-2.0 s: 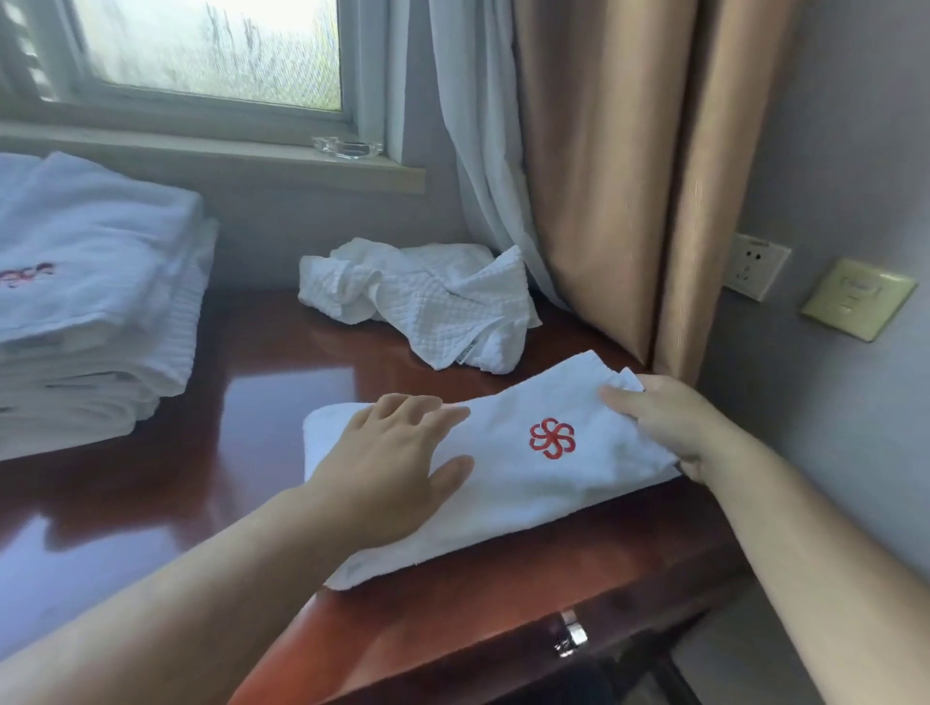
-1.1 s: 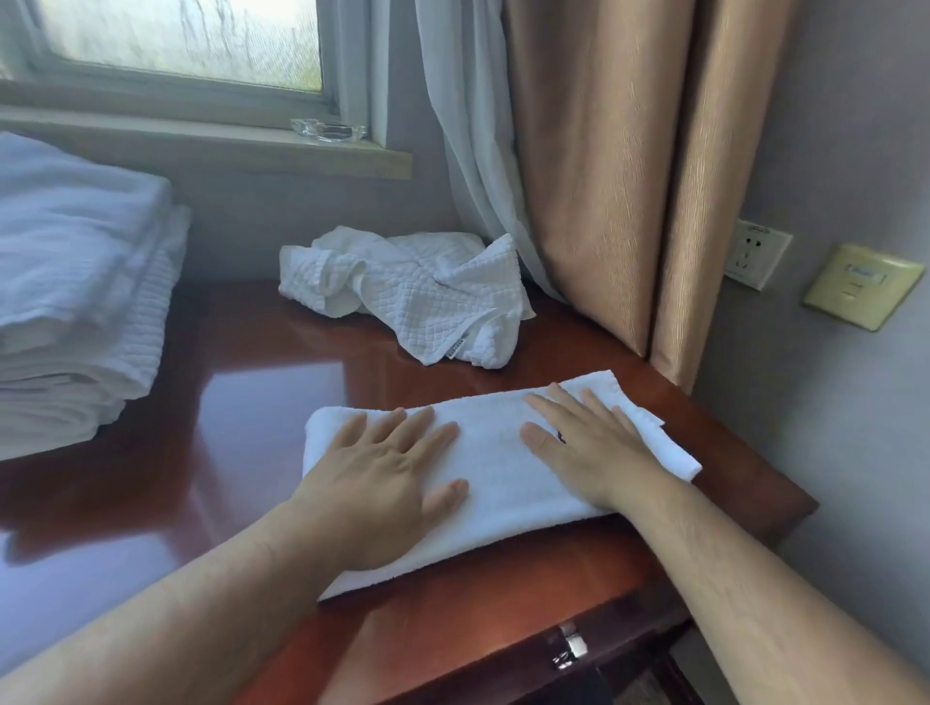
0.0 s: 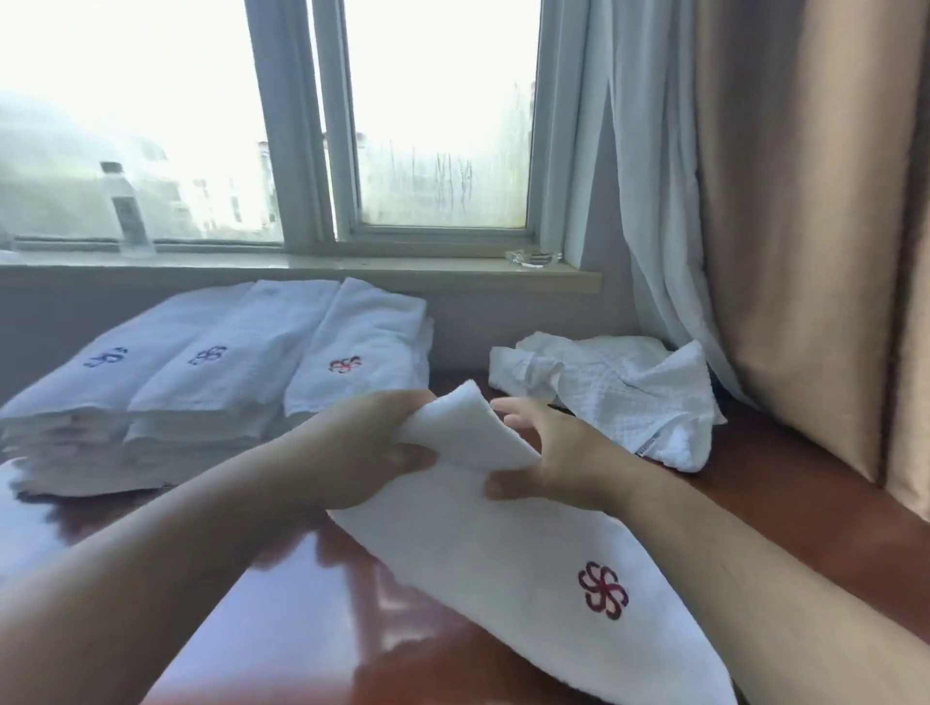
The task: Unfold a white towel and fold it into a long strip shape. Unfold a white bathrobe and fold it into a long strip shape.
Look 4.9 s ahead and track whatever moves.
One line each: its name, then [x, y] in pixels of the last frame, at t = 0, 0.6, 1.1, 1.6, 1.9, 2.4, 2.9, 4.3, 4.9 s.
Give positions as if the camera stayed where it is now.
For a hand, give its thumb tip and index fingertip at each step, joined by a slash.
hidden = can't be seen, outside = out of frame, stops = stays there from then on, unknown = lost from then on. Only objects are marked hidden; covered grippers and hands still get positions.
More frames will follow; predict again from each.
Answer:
white towel with red flower logo: [523, 552] [269, 430] [128, 328] [152, 329] [155, 338] [143, 332] [149, 338] hidden hidden
white waffle-textured towel: [618, 395] [618, 395] hidden hidden hidden hidden hidden [598, 382] [570, 438]
left hand: [433, 455]/[437, 441] [222, 399]/[247, 377] [69, 371]/[108, 380] [85, 335]/[86, 360] [75, 337]/[56, 374] [148, 335]/[118, 324] [165, 355]/[127, 333] [535, 431]/[537, 414] [530, 452]/[543, 448]
right hand: [481, 495]/[484, 409] [293, 312]/[299, 316] [179, 227]/[182, 228] [208, 279]/[203, 285] [222, 287]/[223, 295] [191, 286]/[200, 283] [197, 307]/[208, 303] [625, 415]/[623, 417] [626, 399]/[657, 395]

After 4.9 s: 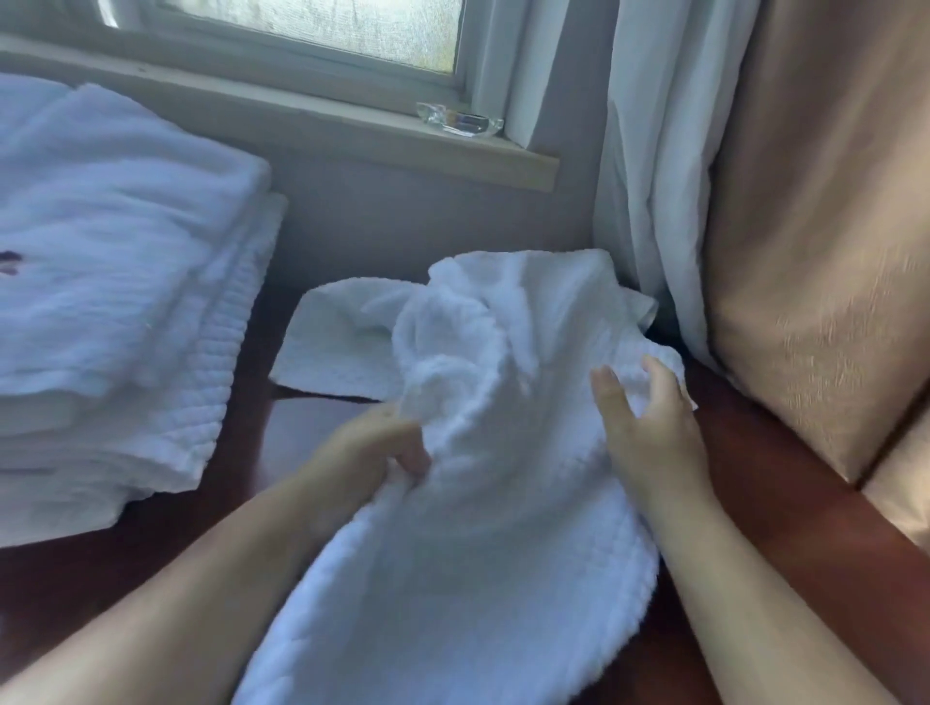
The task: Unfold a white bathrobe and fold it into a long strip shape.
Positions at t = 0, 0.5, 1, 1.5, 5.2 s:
white waffle-textured towel: [501, 465] [503, 468] [514, 496] [514, 536] outside
left hand: [422, 480]/[447, 476] [425, 376]/[425, 350] [471, 431]/[464, 444] [469, 475]/[465, 441] [292, 556]/[273, 596]
right hand: [587, 370]/[623, 359] [575, 369]/[530, 384] unknown

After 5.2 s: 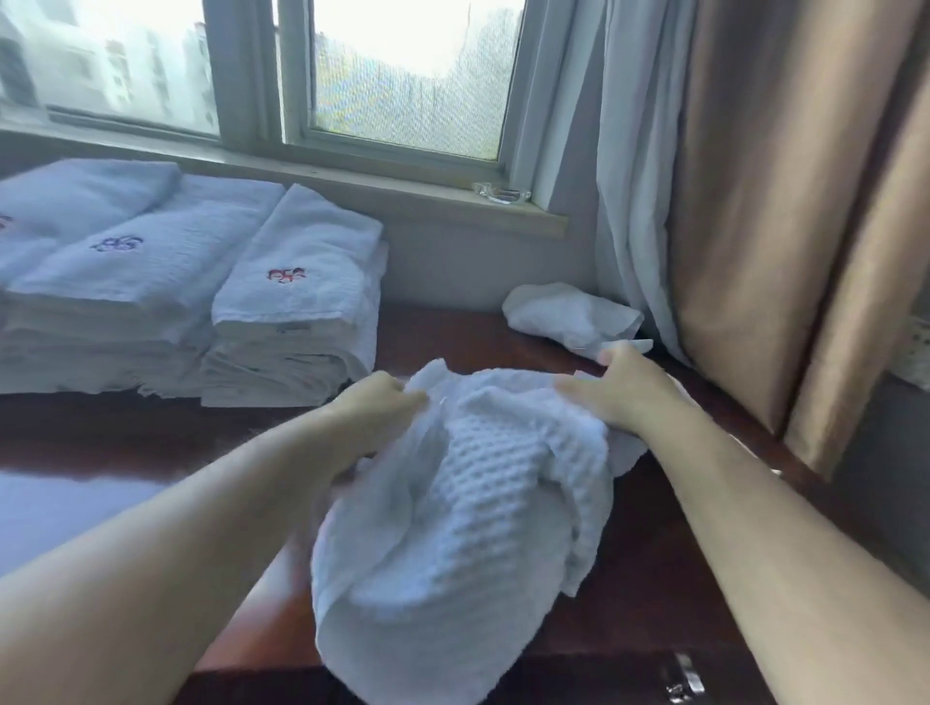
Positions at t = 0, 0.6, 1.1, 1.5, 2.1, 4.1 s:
white waffle-textured towel: [472, 494] [498, 465] [532, 495] [553, 481] [575, 481] [545, 513]
left hand: [423, 397]/[413, 417] [431, 452]/[441, 457] [458, 461]/[469, 442] [444, 461]/[443, 424] [420, 563]/[412, 530] [386, 497]/[376, 443]
right hand: [551, 374]/[590, 363] [582, 427]/[583, 437] [588, 411]/[584, 417] [612, 442]/[608, 426] [496, 442]/[496, 419] [501, 497]/[495, 451]

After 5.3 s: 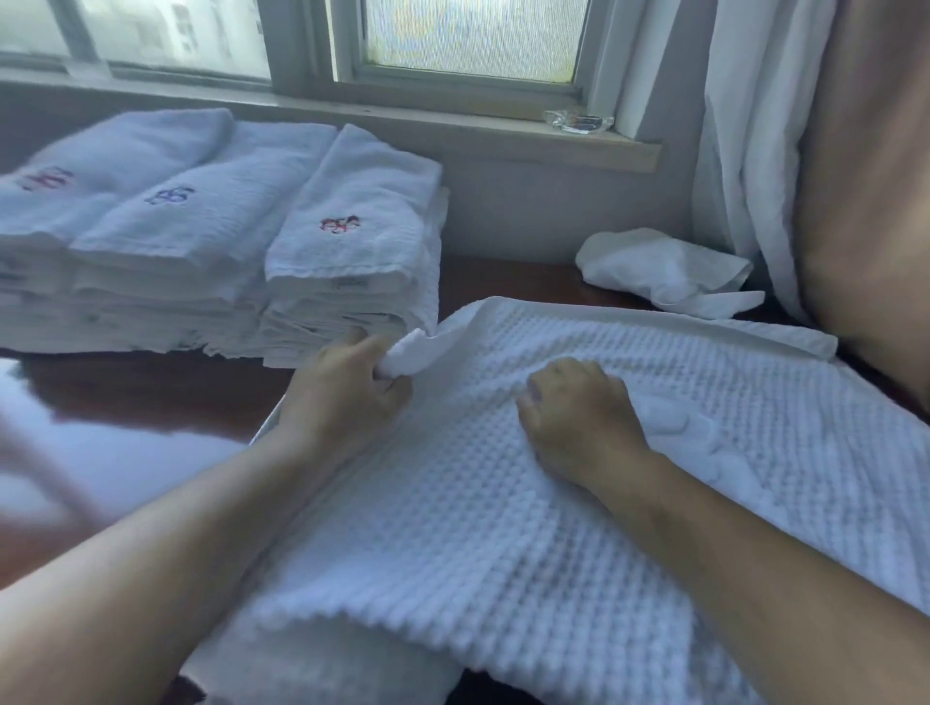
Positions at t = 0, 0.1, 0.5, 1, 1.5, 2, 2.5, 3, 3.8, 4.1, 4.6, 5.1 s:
white waffle-textured towel: [632, 472] [600, 464] [575, 470] [598, 481] [607, 489] [612, 483] [644, 488] [660, 507] [669, 500] [673, 501] [680, 505] [643, 510]
left hand: [405, 375]/[398, 364] [378, 367]/[354, 362] [234, 340]/[229, 321] [254, 439]/[235, 439] [243, 447]/[251, 440] [215, 445]/[261, 401] [288, 395]/[353, 375] [608, 405]/[610, 394] [624, 453]/[655, 439] [626, 455]/[655, 445] [641, 450]/[659, 454] [594, 456]/[646, 429]
right hand: [527, 392]/[532, 391] [472, 422]/[469, 418] [433, 438]/[433, 391] [462, 420]/[481, 380] [499, 432]/[492, 435] [476, 436]/[472, 446] [497, 471]/[503, 425] [749, 445]/[752, 426] outside outside [868, 371]/[854, 392] [785, 400]/[811, 390]

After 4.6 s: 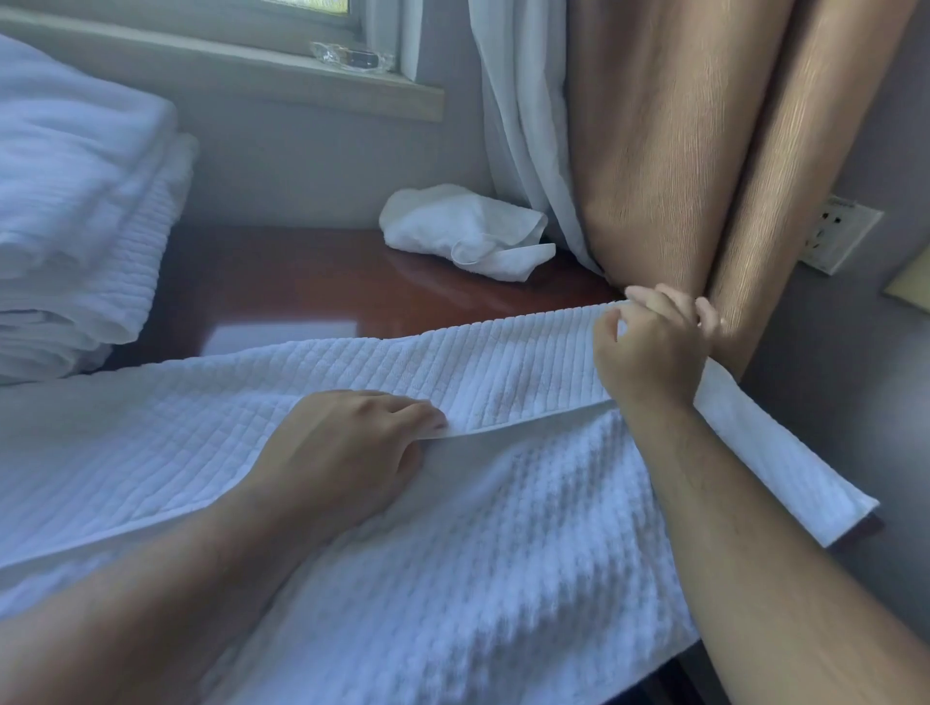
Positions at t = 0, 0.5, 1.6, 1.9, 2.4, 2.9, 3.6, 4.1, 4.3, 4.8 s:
white waffle-textured towel: [450, 487] [415, 502] [415, 502] [415, 502] [388, 514] [365, 527] [401, 541] [453, 464] [456, 433] [437, 401]
left hand: [412, 433]/[437, 431] [365, 449]/[425, 405] outside outside outside outside outside outside outside outside
right hand: [624, 311]/[619, 332] [570, 348]/[594, 333] [169, 485]/[217, 403] [95, 558]/[118, 468] [107, 527]/[125, 523] [76, 563]/[100, 468] outside/[72, 665] [298, 462]/[335, 483] [377, 380]/[408, 401] [335, 342]/[369, 346]

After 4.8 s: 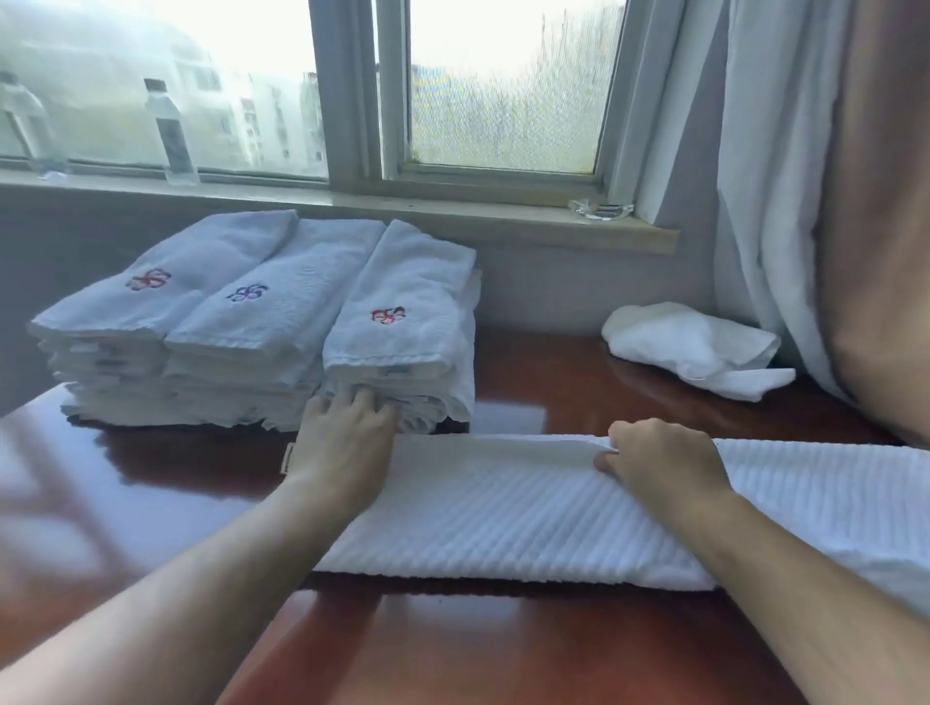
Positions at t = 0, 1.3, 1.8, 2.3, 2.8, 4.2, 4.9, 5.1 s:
white waffle-textured towel: [683, 512] [575, 516] [578, 514] [577, 523] [613, 530] [584, 517] [561, 514] [536, 509]
left hand: [376, 444]/[385, 416] [791, 545]/[812, 509] [807, 549]/[817, 517] [744, 477]/[745, 450] [719, 430]/[693, 435] [721, 480]/[720, 443] [692, 458]/[703, 461] [664, 454]/[676, 451]
right hand: [595, 443]/[625, 451] outside outside outside outside outside outside outside

